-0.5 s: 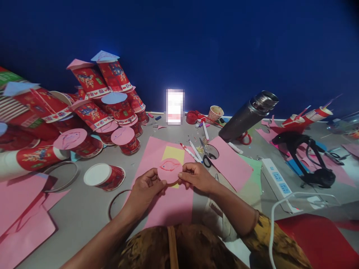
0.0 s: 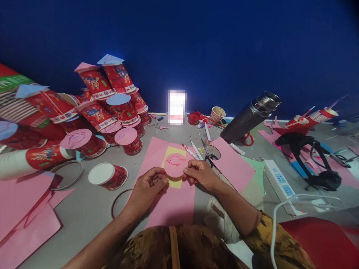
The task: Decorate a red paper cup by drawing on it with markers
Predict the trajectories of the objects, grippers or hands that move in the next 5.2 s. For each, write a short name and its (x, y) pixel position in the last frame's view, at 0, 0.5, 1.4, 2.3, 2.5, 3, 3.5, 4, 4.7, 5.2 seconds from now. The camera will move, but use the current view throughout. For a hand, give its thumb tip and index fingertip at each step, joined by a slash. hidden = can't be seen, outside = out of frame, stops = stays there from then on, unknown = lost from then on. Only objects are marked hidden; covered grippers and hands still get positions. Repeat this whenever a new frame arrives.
pink paper circle with red drawing: (176, 165) (173, 173) (173, 179) (175, 182) (175, 181) (173, 181) (172, 184) (175, 178) (173, 174) (165, 168)
left hand: (172, 179)/(166, 176) (171, 175)/(169, 183) (176, 183)/(174, 190) (175, 186)/(176, 190) (174, 183)/(177, 183) (176, 186)/(169, 176) (179, 190)/(171, 176) (171, 177)/(166, 173) (171, 179)/(163, 182) (162, 173)/(155, 179)
right hand: (180, 170)/(189, 175) (178, 177)/(184, 181) (174, 186)/(180, 185) (181, 177)/(182, 178) (181, 176)/(185, 179) (178, 178)/(179, 170) (175, 183)/(175, 175) (182, 174)/(185, 176) (198, 155)/(199, 158) (212, 154)/(214, 157)

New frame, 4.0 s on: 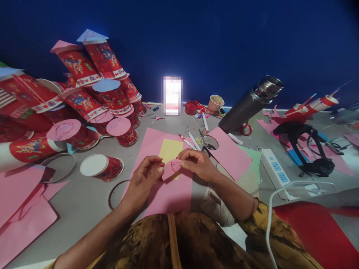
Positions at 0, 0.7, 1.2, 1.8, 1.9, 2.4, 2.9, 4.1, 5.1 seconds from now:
pink paper circle with red drawing: (171, 168) (169, 164) (161, 158) (160, 157) (159, 156) (154, 154) (153, 155) (156, 157) (157, 157)
black-handled scissors: (205, 146) (205, 146) (204, 146) (207, 142) (207, 137) (188, 159) (184, 169) (181, 170) (182, 171)
left hand: (167, 167)/(162, 164) (166, 169)/(159, 172) (158, 163)/(151, 170) (156, 161)/(150, 169) (156, 161)/(149, 169) (150, 160)/(147, 165) (148, 159)/(145, 164) (152, 161)/(147, 164) (153, 162)/(148, 166)
right hand: (178, 164)/(182, 165) (195, 145)/(196, 148) (209, 144)/(211, 147) (210, 144)/(210, 147) (205, 141)/(205, 142) (185, 172)/(190, 167) (186, 185)/(189, 178) (182, 188)/(187, 180) (181, 187)/(189, 181)

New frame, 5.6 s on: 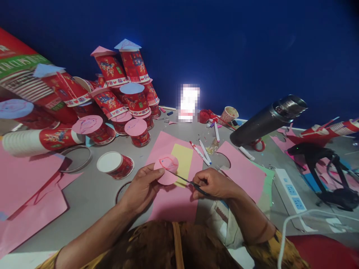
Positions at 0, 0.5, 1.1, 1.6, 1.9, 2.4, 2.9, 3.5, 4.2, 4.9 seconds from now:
pink paper circle with red drawing: (166, 169) (167, 172) (166, 173) (168, 166) (167, 166) (179, 178) (181, 180) (182, 177) (182, 174) (180, 174)
black-handled scissors: (191, 183) (189, 183) (189, 179) (219, 155) (215, 156) (219, 158) stops
left hand: (169, 169)/(172, 171) (167, 171)/(165, 179) (166, 174)/(162, 182) (172, 170)/(172, 168) (174, 175)/(171, 168) (183, 187)/(180, 186) (183, 190)/(180, 188) (183, 182)/(176, 187) (187, 186)/(181, 181) (187, 185)/(177, 176)
right hand: (191, 200)/(201, 193) (190, 197)/(202, 189) (194, 183)/(198, 183) (218, 158)/(222, 163) (219, 164)/(221, 160) (190, 176)/(189, 176) (188, 180)/(194, 182) (188, 189)/(193, 183) (183, 184)/(192, 181) (181, 183)/(191, 183)

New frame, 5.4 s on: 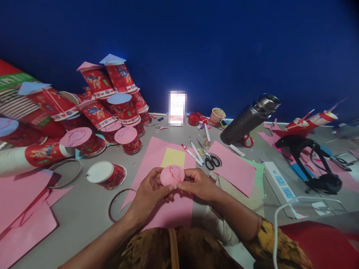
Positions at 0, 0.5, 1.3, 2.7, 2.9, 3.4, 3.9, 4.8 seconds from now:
pink paper circle with red drawing: (172, 176) (174, 185) (173, 189) (180, 177) stops
left hand: (176, 184)/(169, 174) (170, 177)/(172, 180) (177, 180)/(173, 185) (176, 189)/(180, 184) (176, 190)/(180, 188) (172, 189)/(178, 193) (171, 194)/(176, 196) (175, 196)/(176, 196)
right hand: (175, 186)/(180, 188) (180, 178)/(187, 185) (176, 182)/(181, 185) (183, 171)/(183, 168) (190, 165)/(189, 166) (213, 147)/(212, 150) (207, 131)/(206, 132) (195, 145)/(197, 149)

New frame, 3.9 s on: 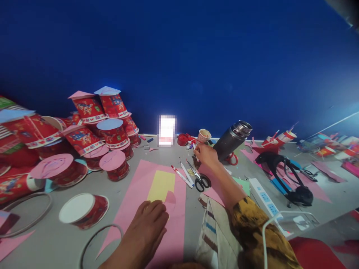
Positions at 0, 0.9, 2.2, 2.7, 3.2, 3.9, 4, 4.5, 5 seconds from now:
white glue stick: (228, 171) (228, 171) (188, 188) (175, 198) (177, 186) (174, 198) (176, 192) (175, 190) (180, 185)
left hand: (160, 226)/(166, 228) (165, 227)/(166, 227) (164, 225)/(171, 218) (164, 226)/(174, 213) (165, 226)/(172, 216) stops
right hand: (196, 151)/(195, 152) (185, 167)/(188, 170) (187, 189)/(184, 189) (171, 200)/(171, 198) (174, 187)/(175, 187) (172, 197)/(173, 197) (173, 193)/(174, 194) (171, 192)/(172, 193) (178, 187)/(178, 186)

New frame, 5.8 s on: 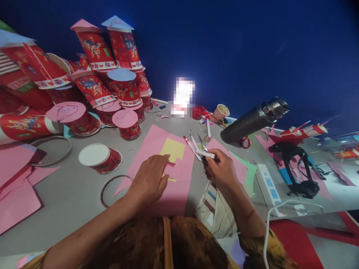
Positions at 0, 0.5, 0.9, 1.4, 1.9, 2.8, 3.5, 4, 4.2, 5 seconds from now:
pink paper circle with red drawing: (172, 170) (175, 162) (173, 167) (170, 162) (172, 171) (170, 175) (171, 176) (171, 177) (170, 178) (170, 180)
yellow paper rectangle: (172, 152) (165, 157) stops
left hand: (164, 173)/(171, 159) (166, 163)/(167, 165) (165, 164)/(164, 170) (163, 159)/(158, 162) (168, 164)/(166, 168) (168, 167)/(167, 166) (169, 168)/(167, 169) (169, 169)/(166, 171) (168, 169)/(166, 172) (170, 172)/(170, 174)
right hand: (208, 157)/(206, 154) (190, 164)/(189, 168) (179, 180)/(177, 162) (184, 167)/(182, 157) (182, 164)/(181, 168) (178, 171)/(178, 176) (178, 171)/(179, 176) (179, 172)/(179, 176) (178, 173)/(178, 177) (174, 169)/(174, 174)

